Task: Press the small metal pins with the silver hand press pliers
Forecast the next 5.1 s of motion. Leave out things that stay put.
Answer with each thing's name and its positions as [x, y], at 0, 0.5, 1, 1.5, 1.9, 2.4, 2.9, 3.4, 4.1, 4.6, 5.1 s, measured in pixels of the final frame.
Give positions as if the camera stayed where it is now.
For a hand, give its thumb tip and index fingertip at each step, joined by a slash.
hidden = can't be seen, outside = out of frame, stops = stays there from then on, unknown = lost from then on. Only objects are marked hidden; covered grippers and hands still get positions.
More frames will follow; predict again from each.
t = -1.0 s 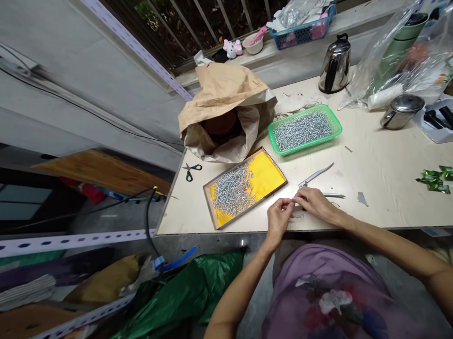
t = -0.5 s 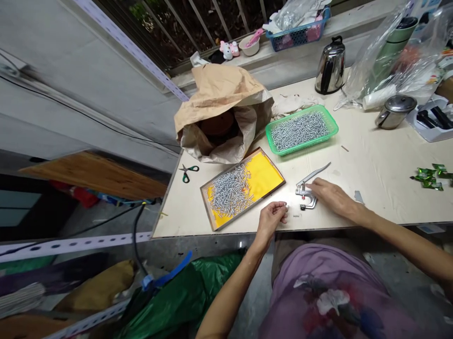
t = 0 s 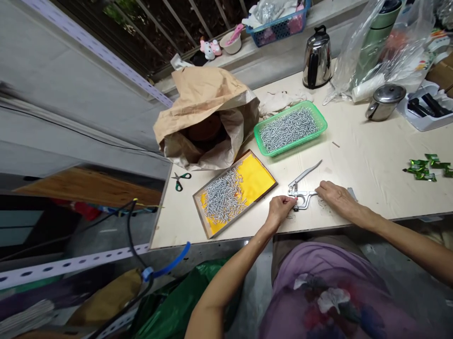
silver hand press pliers: [303, 190] [303, 191] [303, 191] [303, 191] [302, 192] [314, 190] [316, 191] [303, 196] [309, 192] stops
small metal pin: [296, 200] [296, 201] [298, 203] [297, 204] [297, 204] [293, 202] [290, 200] [287, 198] [291, 195] [266, 199] [263, 207]
left hand: [296, 199]/[294, 205] [300, 201]/[291, 208] [301, 204]/[295, 210] [301, 205]/[296, 210] [301, 204]/[296, 210] [316, 198]/[312, 179] [318, 194]/[315, 193] [284, 197]/[285, 200] [286, 190]/[286, 193] [262, 198]/[261, 201] [260, 208]/[262, 207]
right hand: [323, 192]/[320, 198] [323, 192]/[320, 198] [324, 193]/[319, 199] [319, 197]/[313, 189] [318, 197]/[306, 176] [323, 198]/[314, 181] [323, 191]/[325, 194] [323, 203]/[315, 191] [324, 191]/[323, 196] [322, 193]/[321, 195] [324, 195]/[323, 197]

